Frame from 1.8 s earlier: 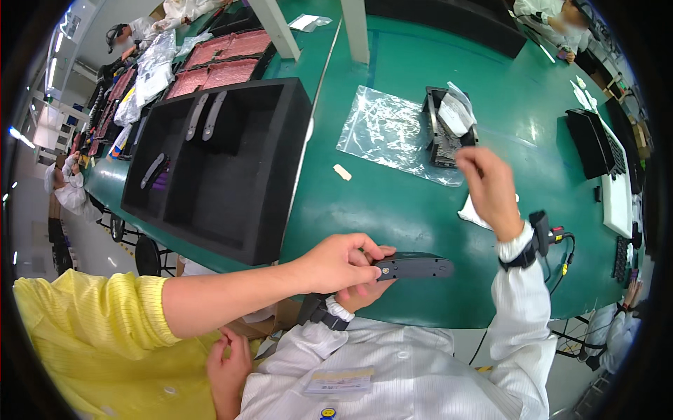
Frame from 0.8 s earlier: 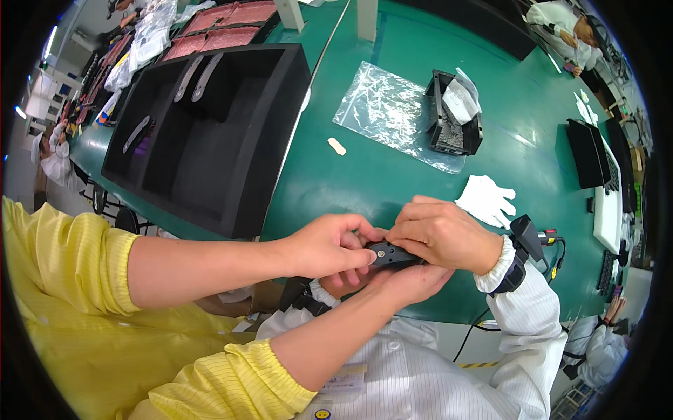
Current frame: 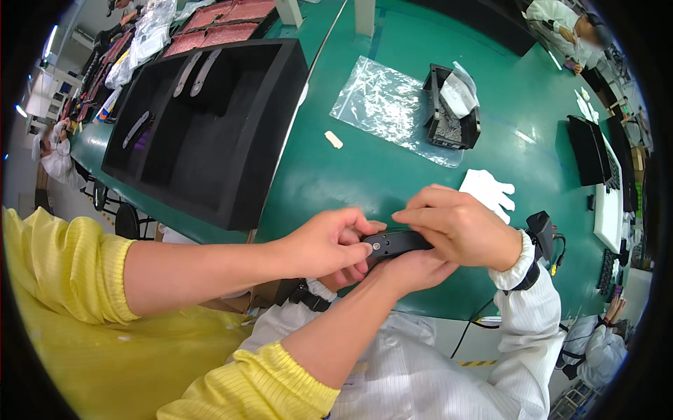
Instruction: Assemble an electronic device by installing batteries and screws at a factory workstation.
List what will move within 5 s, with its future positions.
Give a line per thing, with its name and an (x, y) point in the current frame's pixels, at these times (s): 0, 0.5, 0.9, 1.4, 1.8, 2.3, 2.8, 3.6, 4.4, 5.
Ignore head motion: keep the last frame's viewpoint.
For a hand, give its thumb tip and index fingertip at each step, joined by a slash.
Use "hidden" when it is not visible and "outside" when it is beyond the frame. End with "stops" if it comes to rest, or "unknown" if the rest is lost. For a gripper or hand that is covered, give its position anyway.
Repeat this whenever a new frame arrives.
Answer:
left hand: (368, 249)/(369, 237) (381, 253)/(380, 229) (381, 254)/(378, 228) (382, 255)/(381, 229) (381, 255)/(378, 229) (379, 257)/(375, 234) (376, 254)/(377, 231) (379, 254)/(379, 231) (384, 253)/(384, 227) (384, 254)/(385, 228)
right hand: (422, 230)/(399, 218) (445, 230)/(438, 222) (439, 241)/(436, 233) (442, 251)/(436, 237) (462, 211)/(457, 199) (442, 130)/(444, 134) (450, 130)/(445, 128) (481, 136)/(469, 133) (396, 258)/(396, 251) (398, 261)/(396, 253)

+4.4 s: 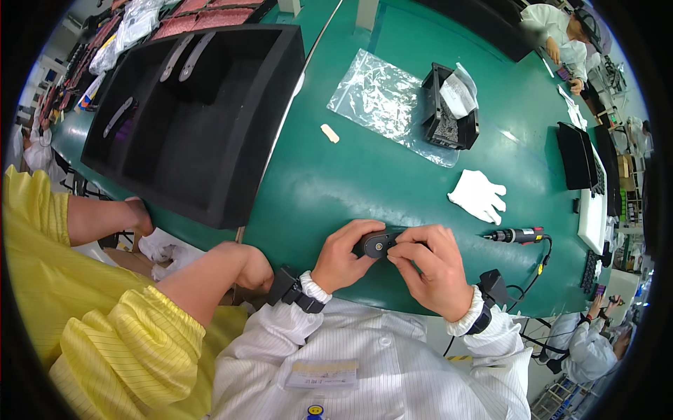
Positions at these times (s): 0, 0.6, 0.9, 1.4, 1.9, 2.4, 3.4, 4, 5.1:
black and red electric screwdriver: (516, 235) (516, 235) (516, 235) (516, 235) (516, 235) (516, 235) (516, 235) (505, 238) (583, 283)
left hand: (378, 252)/(380, 226) (380, 253)/(382, 228) (379, 251)/(382, 226) (374, 253)/(377, 230) (375, 252)/(378, 229) (374, 254)/(377, 227) (375, 251)/(379, 227) (375, 251)/(378, 228) (398, 264)/(375, 220)
right hand: (397, 259)/(398, 252) (398, 262)/(397, 253) (403, 263)/(396, 252) (447, 130)/(447, 131) (452, 133)/(449, 131) (438, 256)/(437, 247) (444, 263)/(442, 246) (527, 228)/(531, 246) (615, 294)/(632, 240)

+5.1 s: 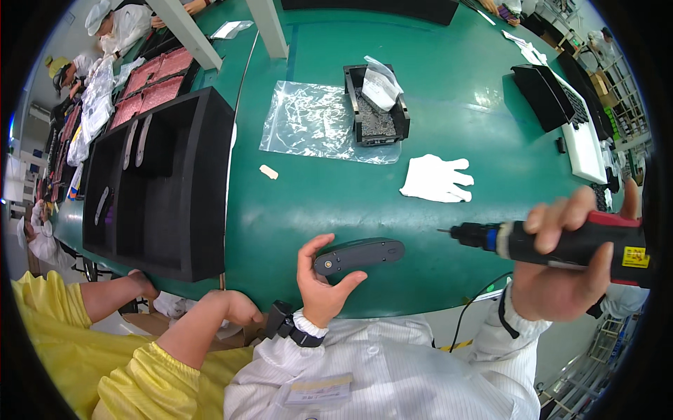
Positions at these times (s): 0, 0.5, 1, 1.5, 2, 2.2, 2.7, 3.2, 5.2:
black and red electric screwdriver: (563, 245) (456, 253) (427, 254) (422, 251) (405, 267) (406, 266) (388, 258) (399, 256) (506, 278)
left hand: (364, 273)/(328, 238) (367, 259)/(337, 243) (366, 259)/(338, 243) (366, 259)/(338, 243) (367, 256)/(340, 244) (369, 256)/(341, 245) (370, 256)/(342, 245) (369, 255)/(342, 246) (348, 278)/(374, 265)
right hand: (608, 252)/(617, 168) (475, 256)/(490, 178) (437, 254)/(462, 179) (419, 249)/(448, 182) (394, 279)/(427, 209) (390, 269)/(425, 213) (395, 248)/(432, 220) (396, 244)/(432, 214) (528, 284)/(553, 205)

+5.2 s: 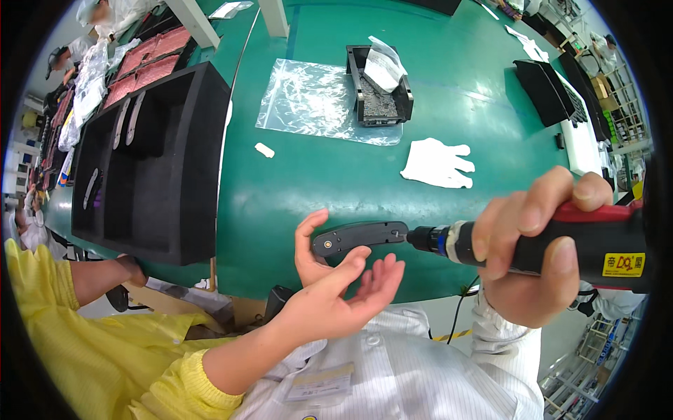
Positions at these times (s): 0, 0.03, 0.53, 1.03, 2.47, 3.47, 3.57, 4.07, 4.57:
black and red electric screwdriver: (547, 247) (548, 246) (551, 253) (558, 247) (491, 236) (417, 288) (416, 293) (384, 277) (374, 271)
left hand: (348, 261)/(375, 248) (349, 256)/(374, 241) (378, 264)/(388, 265) (352, 253)/(317, 220) (348, 273)/(351, 272) (360, 259)/(348, 234) (353, 249)/(340, 226) (357, 245)/(342, 220) (358, 245)/(341, 221)
right hand: (557, 260)/(577, 178) (566, 261)/(584, 178) (593, 256)/(601, 179) (616, 244)/(617, 186) (491, 239)/(503, 135) (371, 306)/(409, 219) (375, 315)/(409, 216) (374, 292)/(382, 198) (365, 284)/(371, 186)

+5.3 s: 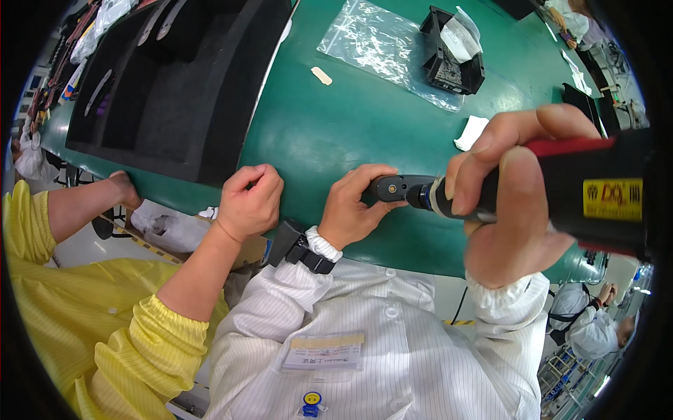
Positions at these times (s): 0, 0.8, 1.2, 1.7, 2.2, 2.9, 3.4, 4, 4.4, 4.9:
black and red electric screwdriver: (547, 194) (546, 232) (547, 218) (544, 224) (554, 221) (554, 231) (557, 231) (572, 234) (595, 243) (598, 267)
right hand: (514, 157)/(540, 87) (471, 218)/(526, 131) (472, 193)/(522, 131) (468, 207)/(517, 131) (476, 204)/(524, 122) (484, 229)/(534, 144) (477, 231)/(530, 152) (498, 238)/(556, 158) (556, 262)/(605, 170) (605, 294)/(645, 208)

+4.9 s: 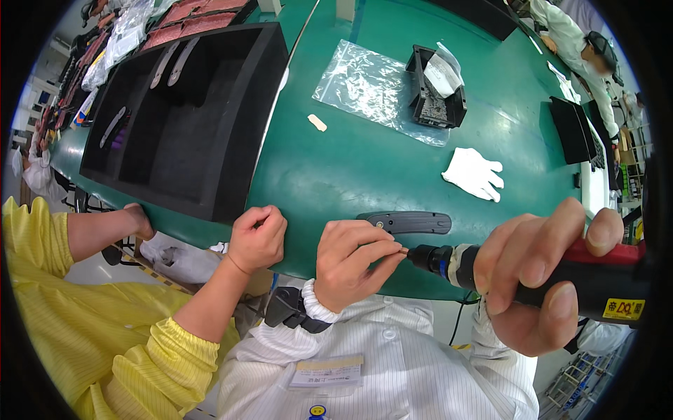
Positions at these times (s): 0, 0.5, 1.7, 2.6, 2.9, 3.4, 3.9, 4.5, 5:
black and red electric screwdriver: (547, 277) (556, 268) (548, 224) (514, 241) (500, 243) (492, 245) (476, 256) (466, 254) (471, 257)
left hand: (398, 253)/(395, 247) (399, 253)/(400, 246) (367, 238)/(368, 214) (374, 234)/(374, 211) unknown
right hand: (558, 300)/(599, 217) (567, 289)/(602, 202) (517, 256)/(545, 194) (467, 285)/(506, 200) (453, 281)/(498, 201) (439, 284)/(485, 206) (433, 285)/(477, 218) (414, 281)/(466, 213) (420, 266)/(466, 224)

